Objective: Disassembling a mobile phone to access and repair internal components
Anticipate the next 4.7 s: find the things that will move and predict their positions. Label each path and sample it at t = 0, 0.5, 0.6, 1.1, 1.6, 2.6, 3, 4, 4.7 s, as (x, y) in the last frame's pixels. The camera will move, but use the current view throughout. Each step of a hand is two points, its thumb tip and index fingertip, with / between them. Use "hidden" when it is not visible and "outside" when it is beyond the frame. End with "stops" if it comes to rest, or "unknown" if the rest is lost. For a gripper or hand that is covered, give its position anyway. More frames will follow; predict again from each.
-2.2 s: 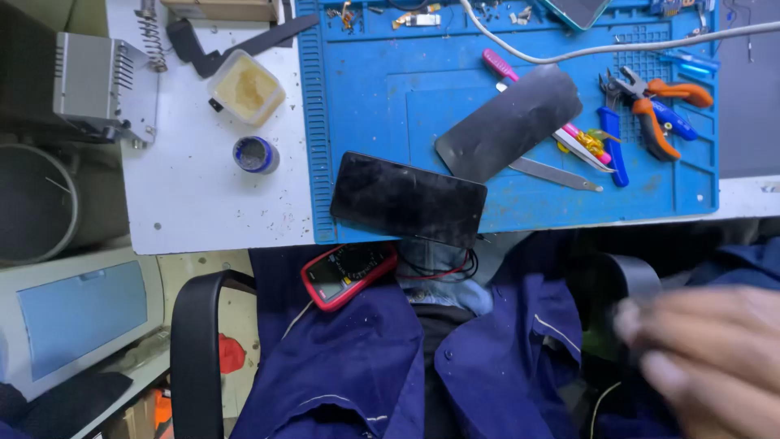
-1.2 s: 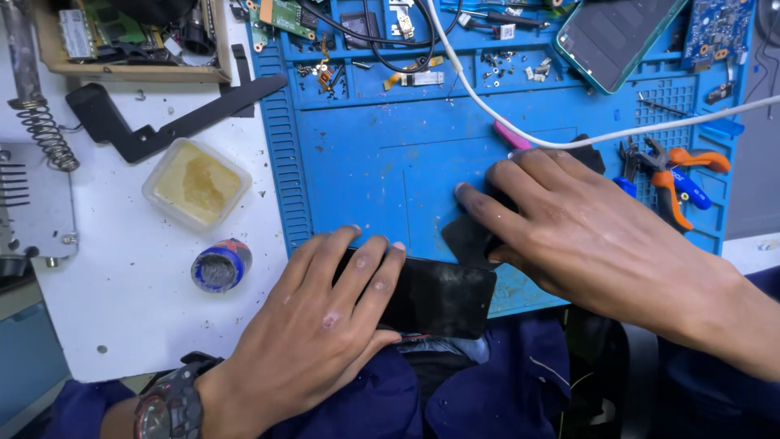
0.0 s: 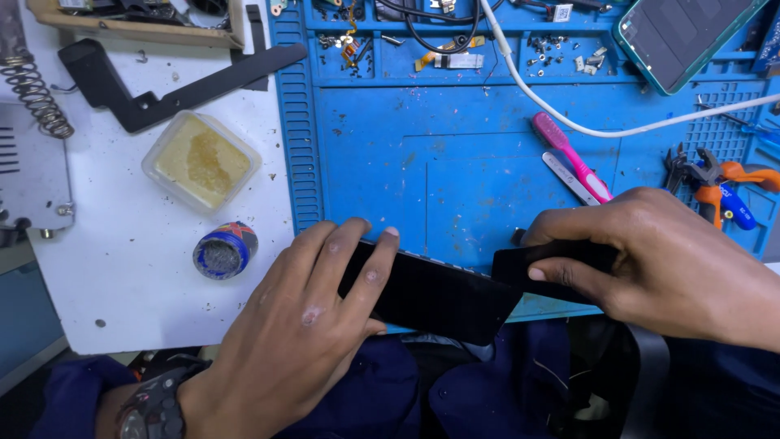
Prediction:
black smartphone: (424, 291) (426, 311) (416, 306) (357, 325) (241, 399) (450, 356) (456, 383) (465, 399) (423, 432)
thin black flexible plastic sheet: (567, 265) (588, 297) (591, 301) (601, 404) outside outside outside outside outside
left hand: (386, 328)/(394, 234) (366, 326)/(409, 236) (364, 328)/(386, 209) (252, 366)/(247, 237) outside (452, 396)/(429, 286) (452, 426)/(408, 286) (457, 425)/(428, 290) (362, 384)/(433, 301)
right hand: (531, 278)/(532, 269) (529, 276)/(525, 264) (529, 276)/(530, 265) (544, 330)/(545, 295) (500, 425)/(518, 391) (513, 403)/(501, 392) (519, 410)/(507, 399) (512, 401)/(502, 392) (477, 438)/(464, 423)

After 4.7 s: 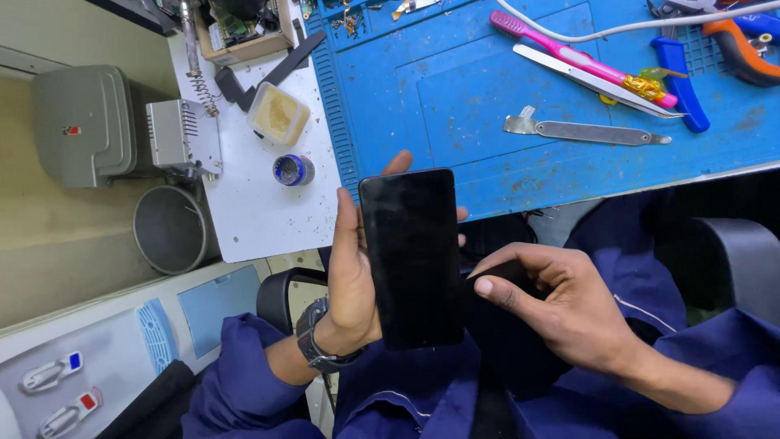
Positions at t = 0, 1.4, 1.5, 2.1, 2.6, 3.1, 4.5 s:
thin black flexible plastic sheet: (514, 332) (515, 315) (516, 316) (515, 331) (515, 330) (515, 310) (514, 335)
left hand: (344, 191)/(408, 155) (363, 196)/(420, 179) (364, 196)/(420, 181) (361, 202)/(415, 188) (366, 204)/(414, 195) (363, 203)/(412, 194) (347, 214)/(400, 197)
right hand: (476, 284)/(471, 282) (482, 265)/(477, 266) (483, 265)/(478, 266) (481, 292)/(473, 284) (484, 298)/(474, 293) (485, 318)/(475, 297) (487, 309)/(482, 281)

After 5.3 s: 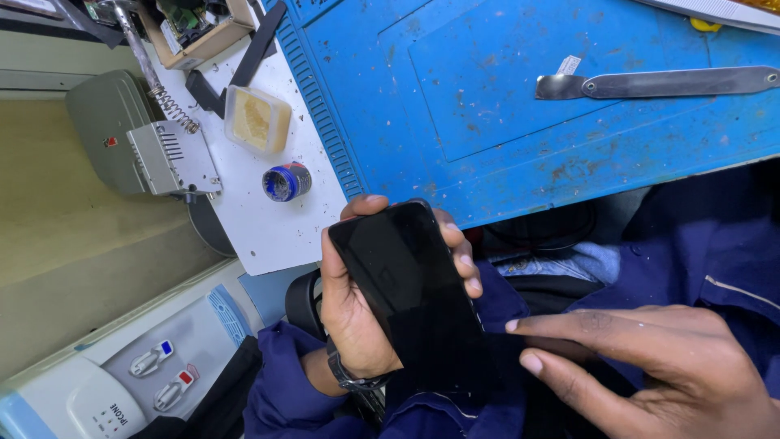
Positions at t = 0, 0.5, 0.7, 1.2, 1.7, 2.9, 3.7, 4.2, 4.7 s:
black smartphone: (417, 296) (417, 297) (422, 300) (419, 301) (412, 296) (405, 307) (401, 303) stops
thin black flexible plastic sheet: (558, 400) (561, 392) (561, 393) (551, 389) (533, 384) (551, 388) (550, 387) (536, 368) (537, 365)
left hand: (329, 239)/(379, 206) (334, 244)/(394, 208) (339, 248)/(401, 212) (337, 251)/(406, 218) (336, 253)/(408, 215) (331, 255)/(408, 227) (331, 256)/(410, 223) (327, 270)/(410, 235) (332, 271)/(412, 233)
right hand: (522, 357)/(516, 325) (524, 339)/(518, 307) (525, 336)/(514, 308) (521, 325)/(508, 310) (511, 328)/(500, 312) (506, 343)/(495, 312) (508, 333)/(505, 315) (505, 329)/(502, 317) (507, 324)/(504, 311)

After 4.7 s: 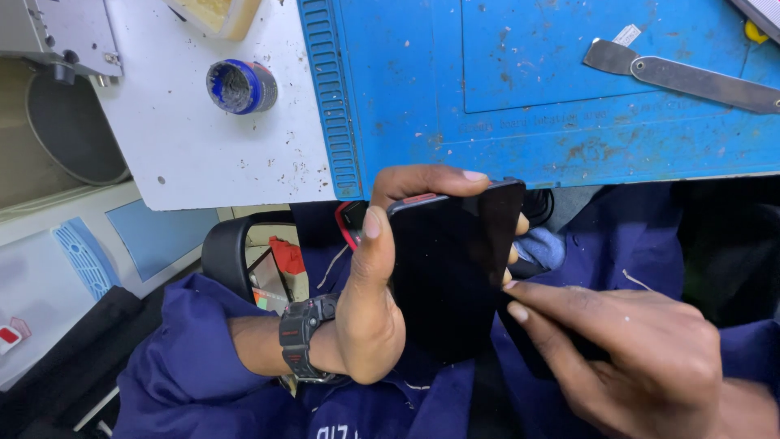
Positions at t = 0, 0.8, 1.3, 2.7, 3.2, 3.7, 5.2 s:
black smartphone: (448, 273) (444, 268) (436, 273) (440, 272) (447, 278) (446, 275) (443, 293)
thin black flexible plastic sheet: (548, 350) (562, 362) (558, 365) (559, 360) (560, 362) (550, 357) (574, 411)
left hand: (372, 221)/(467, 189) (359, 203)/(453, 177) (347, 197)/(443, 171) (355, 195)/(449, 169) (362, 199)/(456, 175) (363, 207)/(456, 181) (373, 167)/(471, 157)
right hand: (515, 305)/(517, 291) (517, 304)/(517, 286) (521, 312)/(519, 292) (522, 308)/(522, 293) (517, 307)/(520, 292) (517, 306)/(516, 297) (613, 235)/(532, 289)

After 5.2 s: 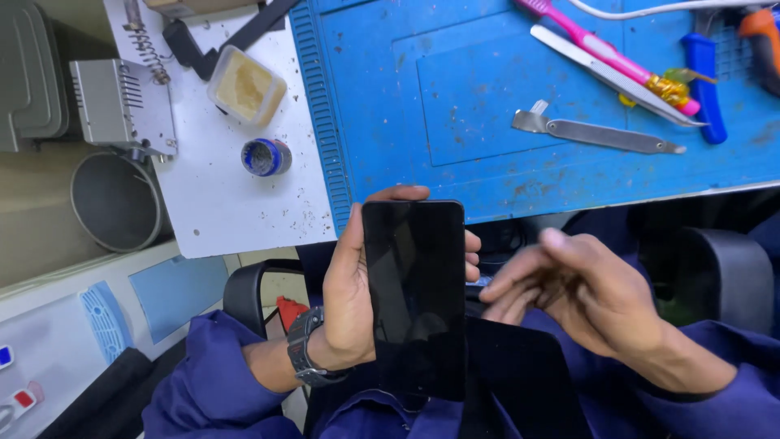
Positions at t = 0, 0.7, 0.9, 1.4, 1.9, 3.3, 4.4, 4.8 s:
black smartphone: (416, 298) (425, 299) (428, 297) (424, 296) (422, 297) (423, 299) (399, 291) (403, 288)
thin black flexible plastic sheet: (522, 383) (531, 382) (534, 381) (531, 376) (528, 378) (528, 374) (515, 359) (511, 349)
left hand: (357, 206)/(428, 195) (366, 211)/(438, 199) (369, 209)/(439, 198) (364, 212)/(437, 199) (364, 213)/(434, 199) (367, 214)/(433, 198) (333, 220)/(406, 196) (334, 220)/(404, 198)
right hand: (541, 246)/(491, 297) (476, 307)/(469, 302) (476, 300)/(473, 299) (476, 307)/(471, 297) (473, 304)/(472, 299) (475, 305)/(471, 297) (477, 310)/(469, 293) (479, 306)/(473, 287)

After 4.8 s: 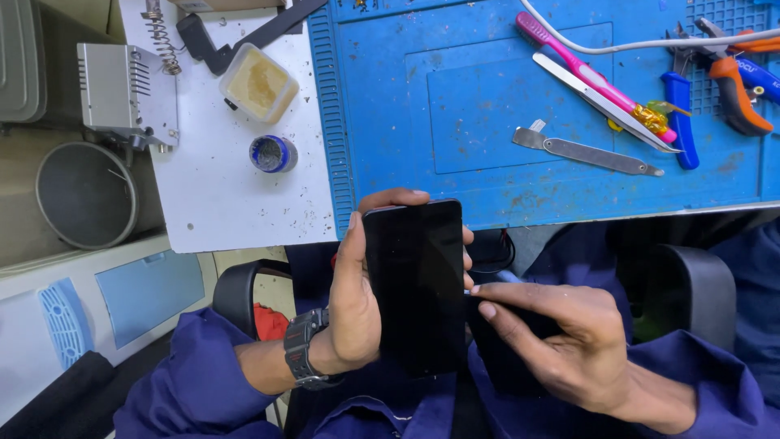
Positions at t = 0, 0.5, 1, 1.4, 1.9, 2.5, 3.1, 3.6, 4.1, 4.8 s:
black smartphone: (417, 287) (415, 289) (427, 284) (424, 286) (413, 288) (383, 298) (412, 267) (484, 351) (441, 335) (400, 335)
thin black flexible plastic sheet: (514, 351) (513, 343) (517, 332) (525, 337) (539, 332) (579, 311) (548, 352) (645, 381) (574, 346) (562, 366)
left hand: (355, 217)/(421, 200) (353, 223)/(422, 204) (364, 240)/(427, 220) (362, 224)/(423, 207) (354, 206)/(424, 192) (311, 215)/(405, 190) (254, 261)/(368, 183) (446, 377)/(479, 304) (445, 398)/(452, 288) (429, 393)/(413, 290)
right hand: (484, 309)/(478, 291) (480, 307)/(478, 291) (473, 312)/(473, 298) (484, 312)/(489, 301) (512, 300)/(533, 287) (584, 261)/(560, 270) (516, 293)/(510, 303) (550, 292)/(586, 317) (602, 259)/(571, 307) (536, 366)/(516, 280)

